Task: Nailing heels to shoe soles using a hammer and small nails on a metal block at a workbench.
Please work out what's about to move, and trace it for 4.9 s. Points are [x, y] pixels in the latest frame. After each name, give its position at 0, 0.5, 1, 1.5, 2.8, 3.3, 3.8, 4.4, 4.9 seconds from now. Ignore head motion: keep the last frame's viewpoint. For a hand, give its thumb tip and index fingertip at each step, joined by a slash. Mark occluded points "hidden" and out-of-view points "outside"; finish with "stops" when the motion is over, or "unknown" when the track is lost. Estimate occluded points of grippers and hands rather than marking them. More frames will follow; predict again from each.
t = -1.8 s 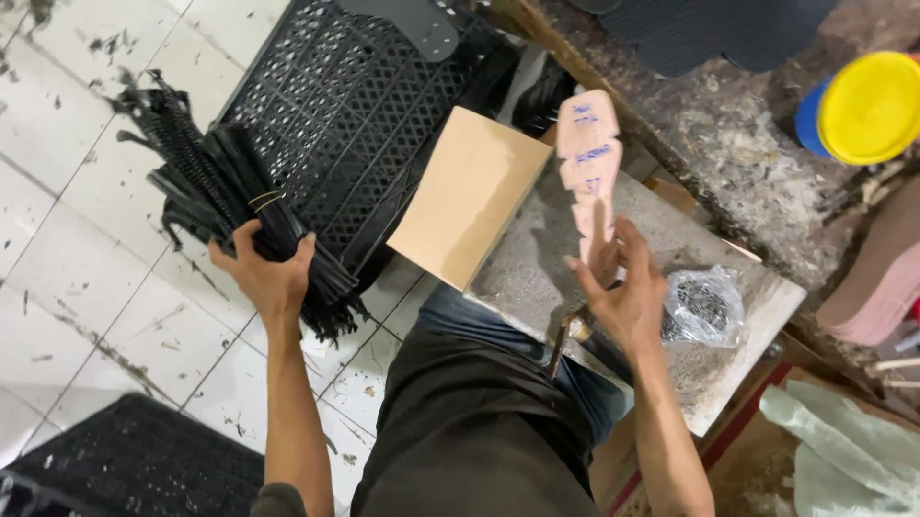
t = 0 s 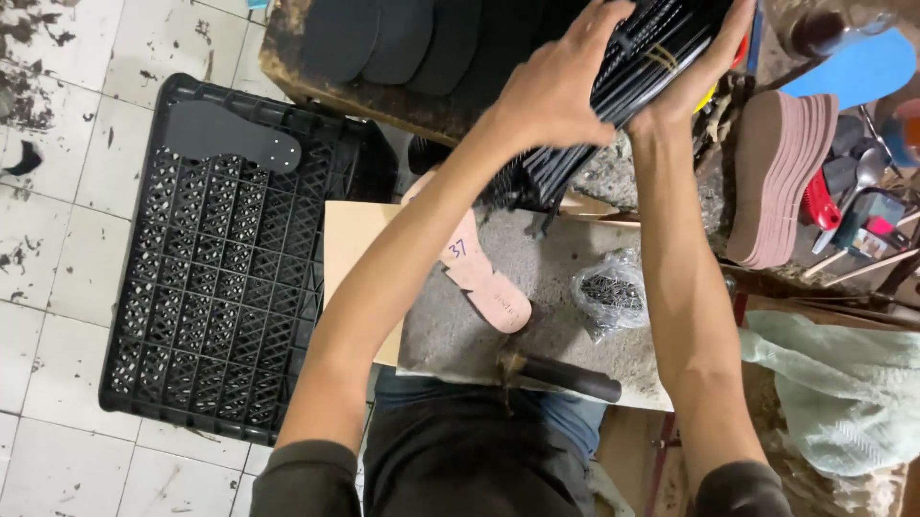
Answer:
bundle of black straps: [618, 83] [629, 24] [652, 37] [669, 47] [668, 70] stops
pink sole template marked 37: [463, 258] [463, 258] [463, 258] [463, 258] [463, 258] [481, 257] [465, 291] [519, 185] [605, 177]
blue tub with yellow lid: [704, 98] [704, 98] [669, 73] [694, 111] stops
black shoe sole with heel: hidden hidden hidden hidden hidden hidden [572, 38] [480, 316] [530, 338]
left hand: [609, 136]/[630, 13] [642, 29]/[626, 12] unknown

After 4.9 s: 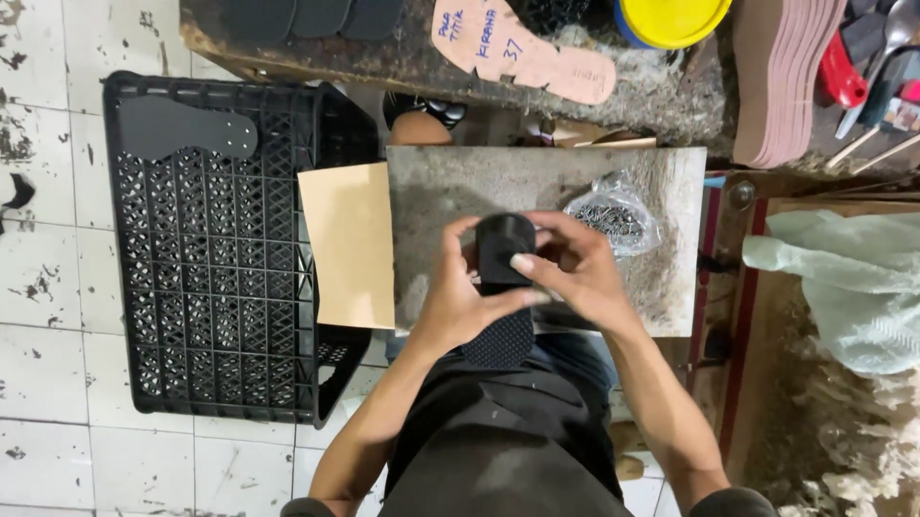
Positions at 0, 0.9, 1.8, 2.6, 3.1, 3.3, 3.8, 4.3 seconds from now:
black shoe sole with heel: [502, 287] [509, 297] [509, 288] [528, 282] [455, 232] stops
small nail: hidden hidden hidden hidden hidden hidden [593, 251] [532, 276]
left hand: [532, 301]/[476, 221] [517, 237]/[510, 235] [522, 278]/[509, 265] [511, 316]/[523, 273] [499, 241]/[523, 219] [491, 241]/[526, 217] [527, 260]/[535, 241] [533, 298]/[536, 268]
right hand: [520, 263]/[522, 216] [536, 245]/[536, 197] [535, 277]/[551, 194] [565, 273]/[596, 212] [612, 229]/[611, 226] [607, 231]/[611, 226] [585, 251]/[590, 256] [531, 280]/[540, 289]

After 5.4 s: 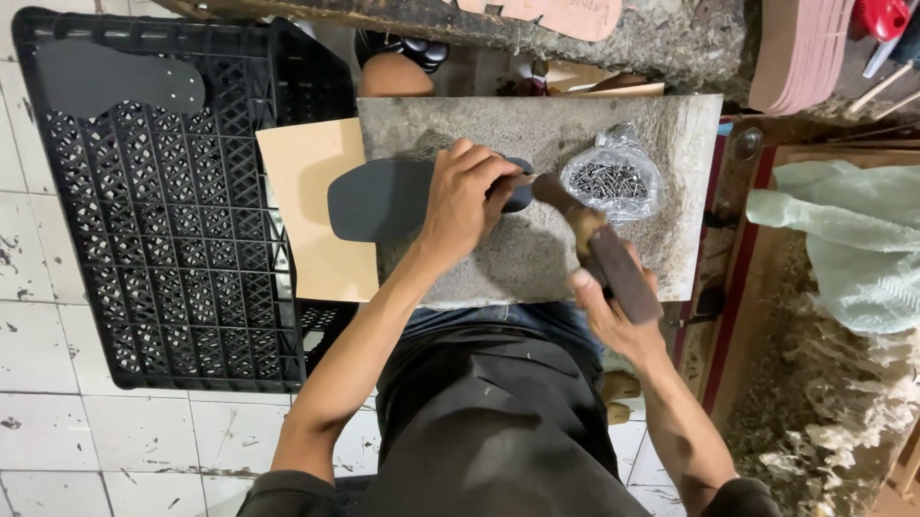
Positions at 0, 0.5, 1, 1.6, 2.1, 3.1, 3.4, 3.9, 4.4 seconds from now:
hammer with dark handle: [598, 247] [597, 238] [595, 231] [582, 227] [663, 287] [615, 281] [602, 266] [558, 249] [529, 287]
left hand: [523, 174]/[519, 176] [522, 172]/[514, 182] [522, 180]/[513, 185] [523, 181]/[513, 181] [499, 223]/[492, 161] [489, 224]/[490, 166] [490, 227]/[490, 166] [492, 223]/[491, 165] [491, 205]/[511, 180]
right hand: [574, 279]/[581, 249] [567, 263]/[589, 229] [572, 266]/[570, 271] [561, 258]/[572, 226] [613, 287]/[607, 250] [568, 272]/[571, 246] [554, 263]/[558, 240] [533, 279]/[546, 268] [598, 196]/[596, 186]

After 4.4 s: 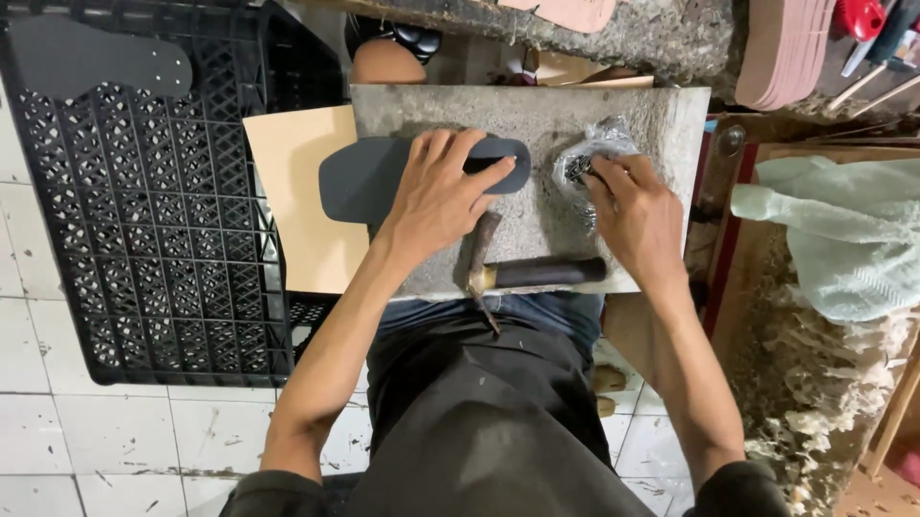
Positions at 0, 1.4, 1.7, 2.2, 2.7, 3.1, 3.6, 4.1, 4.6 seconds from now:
hammer with dark handle: [525, 274] [536, 277] [586, 230] [593, 241] [655, 273] [655, 298] [555, 214] [584, 245] [535, 257]
left hand: [487, 193]/[507, 168] [516, 174]/[514, 178] [511, 175]/[513, 181] [509, 175]/[509, 185] [486, 202]/[489, 140] [482, 203]/[485, 146] stops
right hand: [592, 185]/[590, 175] [544, 294]/[549, 264] [569, 266]/[573, 249] [565, 272]/[574, 239] [614, 292]/[611, 270] [563, 286]/[573, 254] [549, 254]/[556, 229] [546, 257]/[551, 249] [535, 278]/[558, 264]

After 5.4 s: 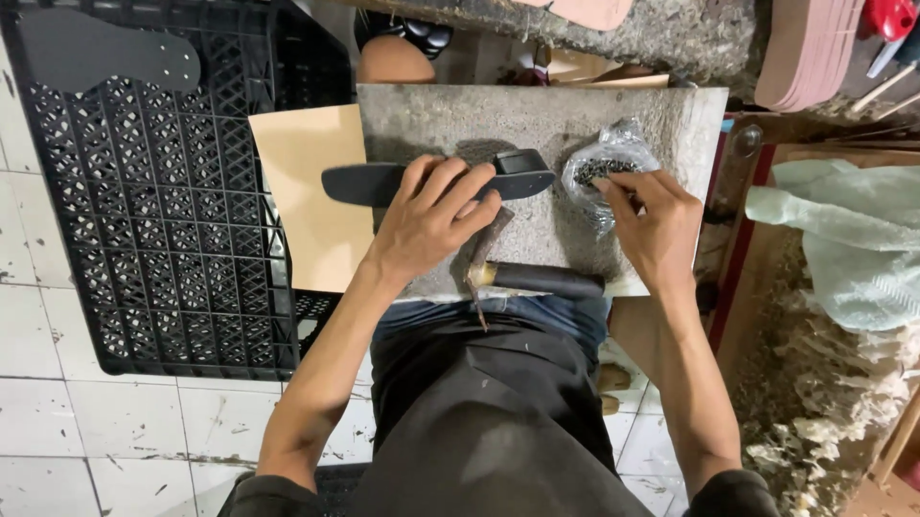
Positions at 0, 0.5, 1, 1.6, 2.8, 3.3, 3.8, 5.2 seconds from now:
hammer with dark handle: [523, 277] [523, 277] [523, 277] [519, 281] [577, 213] [552, 211] [624, 260] [523, 280]
small nail: hidden [600, 198] [533, 232] [514, 159] [506, 158] stops
left hand: [466, 186]/[495, 196] [505, 209]/[509, 183] [529, 239]/[528, 232] [506, 161]/[509, 167] [496, 171]/[496, 166] [477, 208]/[480, 149] [476, 202]/[478, 147] [503, 193]/[496, 162]
right hand: [601, 182]/[607, 180] [596, 198]/[595, 204] [541, 221]/[535, 246] [521, 299]/[528, 275] [558, 246]/[559, 246] [551, 243]/[553, 210] [619, 252]/[605, 244] [597, 179]/[609, 177]

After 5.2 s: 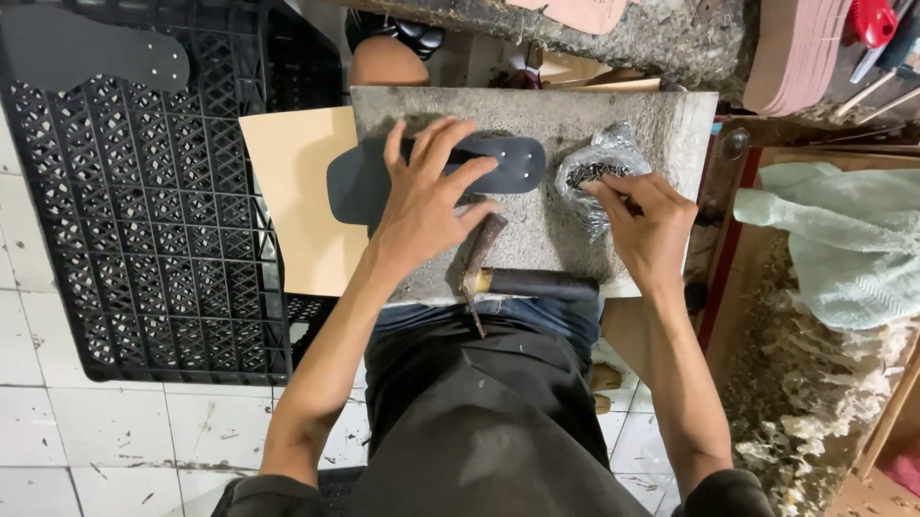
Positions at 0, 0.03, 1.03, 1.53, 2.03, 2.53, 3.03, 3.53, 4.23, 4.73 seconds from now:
hammer with dark handle: [519, 283] [519, 283] [510, 284] [561, 272] [580, 230] [566, 235] [596, 257] [647, 277] [586, 260] [545, 214]
small nail: hidden hidden [508, 179] [508, 177] [502, 177] [496, 183] [500, 179] [489, 184] [489, 184] hidden
left hand: [499, 196]/[492, 165] [503, 195]/[496, 168] [503, 175]/[502, 177] [505, 179]/[505, 180] [496, 176]/[499, 181] [495, 184]/[494, 191] [496, 184]/[486, 200] [470, 199]/[472, 135] [469, 197]/[471, 143] [465, 197]/[472, 143]
right hand: [591, 182]/[603, 180] [592, 182]/[604, 183] [513, 302]/[524, 273] [559, 296]/[568, 272] [564, 267]/[562, 267] [554, 267]/[558, 232] [544, 279]/[551, 253] [586, 278]/[595, 265] [568, 283]/[553, 276] [531, 249]/[533, 229]

